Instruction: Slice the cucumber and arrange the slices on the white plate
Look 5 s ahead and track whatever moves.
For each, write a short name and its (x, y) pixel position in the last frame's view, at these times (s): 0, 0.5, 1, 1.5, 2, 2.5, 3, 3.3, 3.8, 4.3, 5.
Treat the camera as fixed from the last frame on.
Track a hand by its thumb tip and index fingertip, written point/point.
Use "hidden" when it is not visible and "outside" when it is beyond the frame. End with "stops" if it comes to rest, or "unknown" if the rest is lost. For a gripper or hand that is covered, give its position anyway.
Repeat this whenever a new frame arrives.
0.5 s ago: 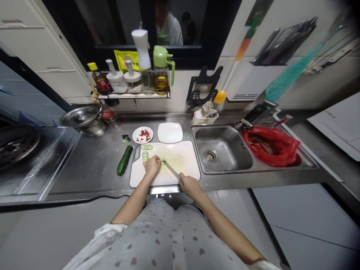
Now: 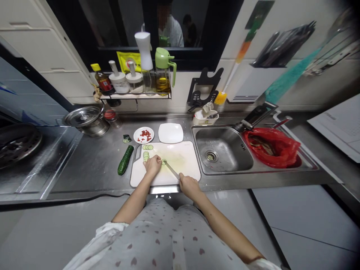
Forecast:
kitchen knife: (174, 173) (173, 172) (174, 172) (173, 172) (172, 170) (174, 173) (172, 171) (172, 169) (175, 170) (173, 167) (176, 165)
right hand: (182, 180)/(181, 179) (183, 183)/(178, 179) (184, 185)/(179, 181) (182, 183)/(179, 179) (180, 179)/(176, 176) (183, 183)/(179, 180) (180, 179)/(176, 176) (181, 179)/(178, 175) (185, 181)/(182, 175) (183, 172)/(179, 170) (186, 166)/(184, 166)

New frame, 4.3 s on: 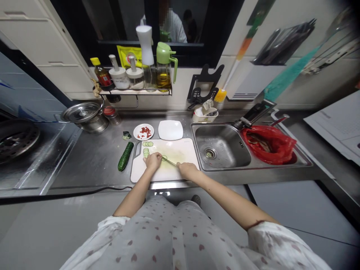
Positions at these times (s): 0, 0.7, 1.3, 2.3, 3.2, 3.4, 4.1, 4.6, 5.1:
kitchen knife: (173, 164) (176, 161) (186, 164) (186, 162) (185, 161) (185, 161) (185, 161) (184, 160) (181, 162)
cucumber slice: (164, 157) (165, 157) (164, 157) (165, 160) (147, 158) (147, 158) hidden hidden hidden
left hand: (160, 157)/(162, 157) (160, 158)/(162, 157) (161, 158)/(161, 155) (162, 160)/(163, 160) (145, 158)/(144, 156) (144, 157)/(144, 156) (148, 151)/(147, 149) (150, 145)/(149, 142) (150, 146)/(150, 143)
right hand: (183, 168)/(179, 167) (186, 163)/(184, 163) (191, 170)/(192, 170) (190, 170)/(190, 170) (190, 170)/(190, 170) (190, 170)/(190, 170) (190, 170)/(190, 170) (189, 170)/(189, 170) (187, 171)/(186, 172)

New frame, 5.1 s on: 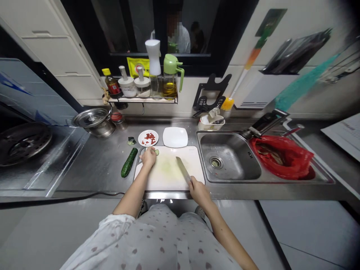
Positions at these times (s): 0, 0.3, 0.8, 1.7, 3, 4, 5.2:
kitchen knife: (184, 172) (184, 172) (182, 176) (179, 178) (177, 176) (177, 175) (176, 171)
cucumber slice: (156, 151) (164, 158) (167, 166) stops
left hand: (153, 153)/(154, 150) (161, 158)/(161, 155) (162, 164)/(165, 163) stops
right hand: (190, 182)/(190, 183) (190, 182)/(190, 182) (189, 185)/(188, 184) (188, 187)/(187, 186) (187, 186)/(183, 183) (186, 185)/(182, 182) (186, 174)/(183, 174)

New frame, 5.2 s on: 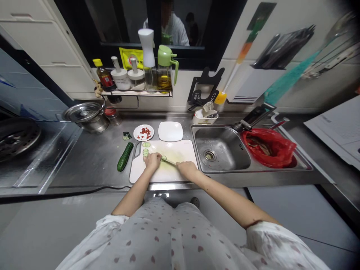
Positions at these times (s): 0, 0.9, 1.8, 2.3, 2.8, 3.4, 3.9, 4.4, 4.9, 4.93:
kitchen knife: (172, 164) (173, 164) (176, 166) (181, 168) stops
cucumber slice: (164, 157) (163, 158) (163, 159) (164, 158) (162, 164) (146, 161) stops
left hand: (158, 157)/(161, 157) (158, 157)/(161, 157) (158, 157)/(161, 157) (161, 158)/(162, 157) (160, 164)/(159, 163) (144, 161)/(143, 160) (143, 161)/(143, 160) (144, 158)/(144, 157) (147, 145)/(145, 143) (147, 145)/(145, 143)
right hand: (182, 166)/(179, 166) (183, 169)/(180, 168) (185, 171)/(182, 170) (185, 174)/(185, 175) stops

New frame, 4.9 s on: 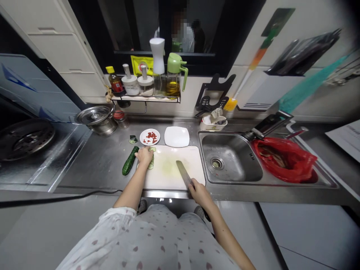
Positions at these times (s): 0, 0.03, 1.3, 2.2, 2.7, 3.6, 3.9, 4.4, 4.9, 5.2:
kitchen knife: (184, 175) (185, 175) (181, 175) (180, 176) (179, 176) (177, 173) (177, 173) (178, 175) (177, 172) (176, 170)
cucumber slice: (153, 149) (153, 149) (168, 164) stops
left hand: (152, 150)/(150, 148) (152, 150)/(150, 148) (164, 162)/(166, 161) stops
right hand: (190, 184)/(189, 185) (190, 184)/(190, 185) (188, 184)/(187, 184) (188, 185)/(186, 184) (189, 187)/(185, 184) (186, 183)/(182, 179) (186, 183)/(182, 180) (188, 186)/(184, 183) (187, 181)/(183, 178) (187, 176)/(183, 175)

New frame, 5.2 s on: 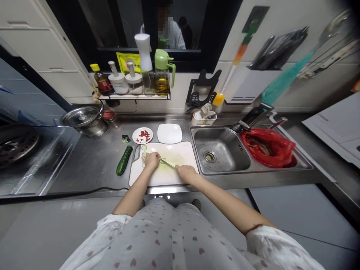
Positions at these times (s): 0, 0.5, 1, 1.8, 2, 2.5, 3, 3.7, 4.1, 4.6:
kitchen knife: (171, 166) (171, 165) (174, 168) (176, 170) (179, 171) (181, 172) stops
cucumber slice: (163, 160) (163, 160) (163, 161) (163, 160) (163, 161) (163, 160) (160, 166) (145, 166) stops
left hand: (159, 158)/(160, 158) (159, 158)/(160, 158) (159, 158)/(160, 159) (159, 158)/(160, 159) (159, 158)/(160, 159) (160, 160)/(161, 160) (159, 166)/(158, 166) (142, 167)/(141, 167) (140, 162)/(141, 160) (143, 150)/(142, 147)
right hand: (182, 170)/(178, 169) (181, 168)/(178, 168) (183, 175)/(180, 173) (187, 174)/(184, 172) (186, 177)/(186, 176) stops

